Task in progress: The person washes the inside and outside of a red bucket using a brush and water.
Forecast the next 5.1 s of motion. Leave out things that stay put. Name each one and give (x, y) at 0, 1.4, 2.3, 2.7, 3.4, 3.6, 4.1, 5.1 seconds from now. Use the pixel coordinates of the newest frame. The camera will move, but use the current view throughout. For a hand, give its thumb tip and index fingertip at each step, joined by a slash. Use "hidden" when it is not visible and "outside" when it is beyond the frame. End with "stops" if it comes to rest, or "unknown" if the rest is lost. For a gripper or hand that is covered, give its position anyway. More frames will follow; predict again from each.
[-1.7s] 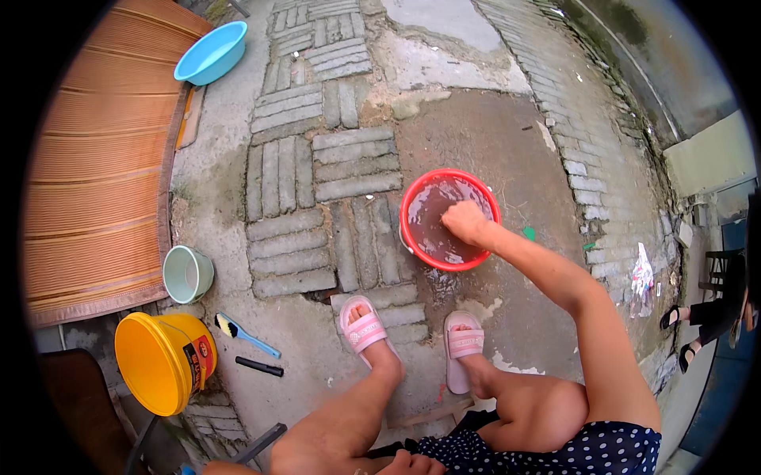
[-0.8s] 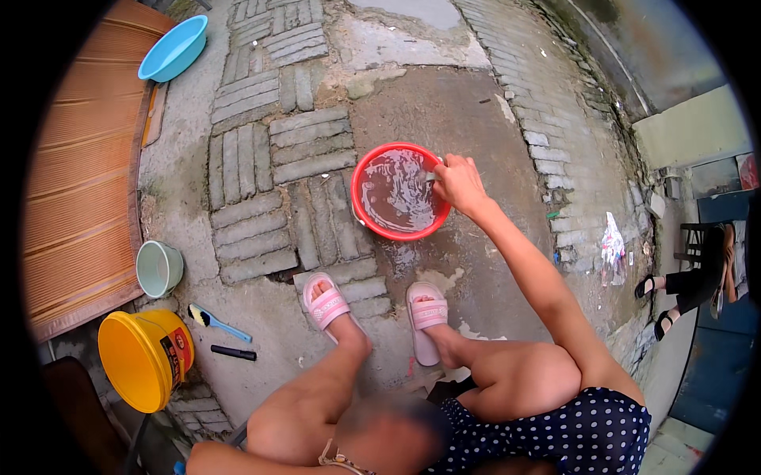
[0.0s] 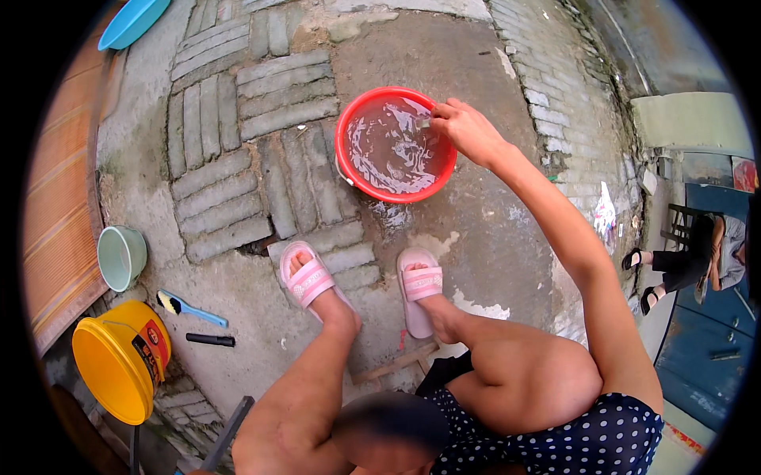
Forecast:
pale green-white scrub brush: (428, 122) (407, 130) (431, 110) (408, 142) (401, 186) (371, 138) (431, 140) (443, 105)
right hand: (444, 131)/(439, 128) (416, 132)/(420, 131) (445, 88)/(441, 93) (426, 134)/(415, 124) (414, 189)/(411, 189) (359, 150)/(358, 147) (429, 137)/(435, 141) (467, 123)/(469, 125)

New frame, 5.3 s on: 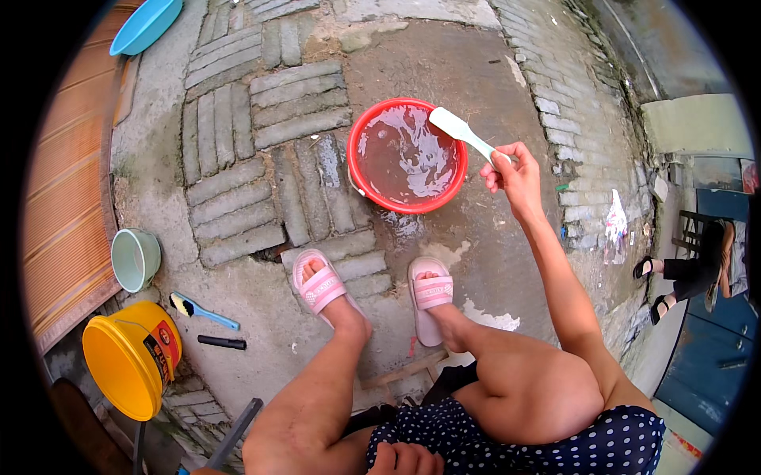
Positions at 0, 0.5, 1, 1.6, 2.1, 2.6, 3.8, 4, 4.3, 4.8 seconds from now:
pale green-white scrub brush: (464, 133) (436, 107) (455, 193) (398, 143) (454, 143) (420, 194) (440, 155) (412, 150) (431, 111) (433, 195)
right hand: (495, 152)/(497, 153) (458, 94)/(465, 90) (485, 206)/(492, 215) (421, 169)/(414, 173) (466, 138)/(461, 134) (427, 206)/(433, 196) (440, 144)/(443, 154) (409, 141)/(418, 147) (437, 87)/(436, 86) (445, 199)/(447, 196)

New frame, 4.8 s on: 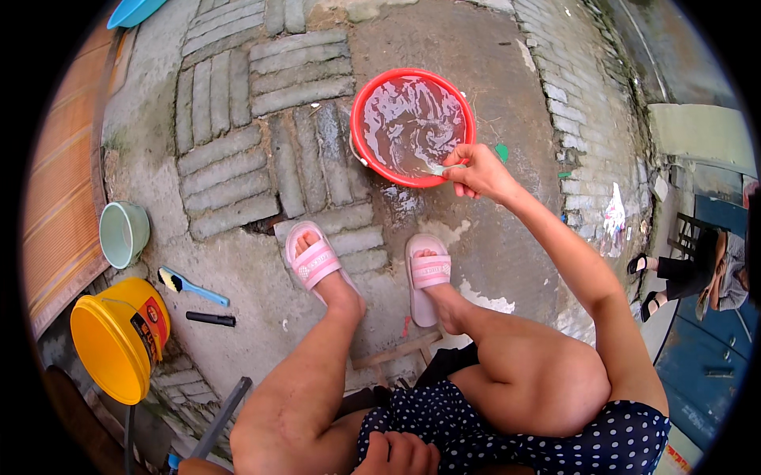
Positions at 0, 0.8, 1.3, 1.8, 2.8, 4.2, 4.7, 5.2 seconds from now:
pale green-white scrub brush: (438, 170) (454, 109) (390, 152) (439, 99) (454, 104) (391, 128) (419, 153) (436, 107)
right hand: (450, 174)/(452, 172) (469, 112)/(469, 106) (395, 153)/(405, 168) (455, 95)/(453, 103) (480, 101)/(481, 100) (410, 138)/(410, 138) (427, 160)/(431, 161) (451, 105)/(442, 110)

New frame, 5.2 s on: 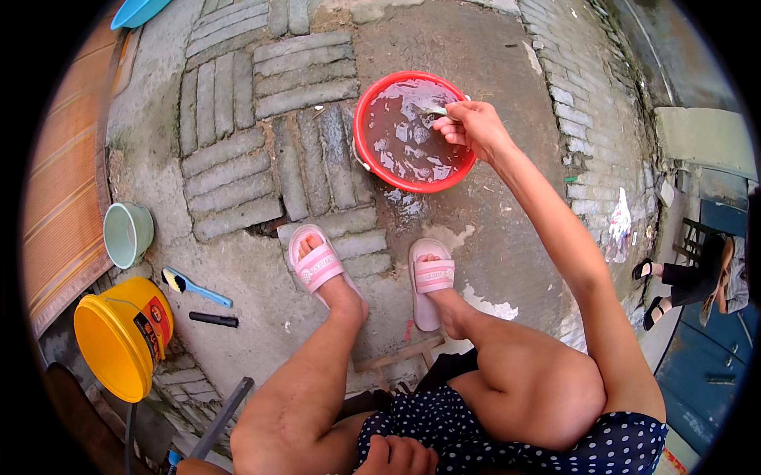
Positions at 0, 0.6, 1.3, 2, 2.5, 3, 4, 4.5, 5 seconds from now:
pale green-white scrub brush: (438, 110) (450, 121) (419, 124) hidden hidden hidden (400, 107) (425, 110) hidden
right hand: (452, 109)/(443, 114) (456, 119)/(455, 117) (431, 129)/(431, 128) (434, 145)/(435, 149) (405, 130)/(407, 131) (412, 160)/(411, 162) (415, 96)/(405, 104) (447, 110)/(444, 105) (437, 171)/(442, 172)

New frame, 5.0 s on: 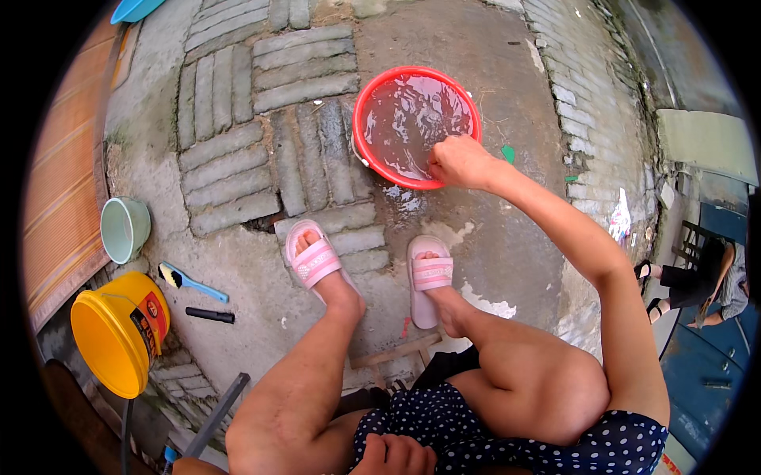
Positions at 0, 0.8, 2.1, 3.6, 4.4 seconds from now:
right hand: (440, 167)/(445, 168) (444, 159)/(443, 160) (447, 108)/(450, 109) (420, 154)/(422, 160) (410, 132)/(412, 137)

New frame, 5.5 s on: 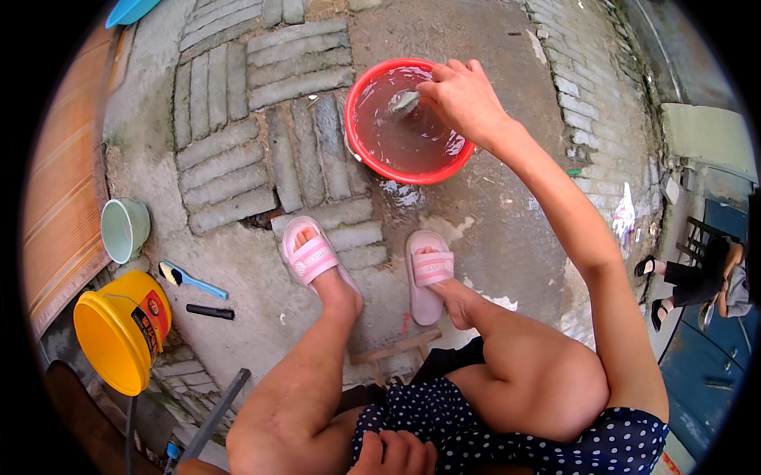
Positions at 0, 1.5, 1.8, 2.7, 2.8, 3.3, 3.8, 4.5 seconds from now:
pale green-white scrub brush: (409, 101) (419, 71) (463, 93) (390, 179) (407, 184) (461, 103) (473, 103) (438, 76)
right hand: (436, 101)/(429, 98) (440, 109)/(432, 86) (468, 131)/(470, 108) (429, 224)/(407, 188) (446, 229)/(422, 197) (506, 129)/(482, 106) (512, 132)/(499, 113) (456, 110)/(456, 97)

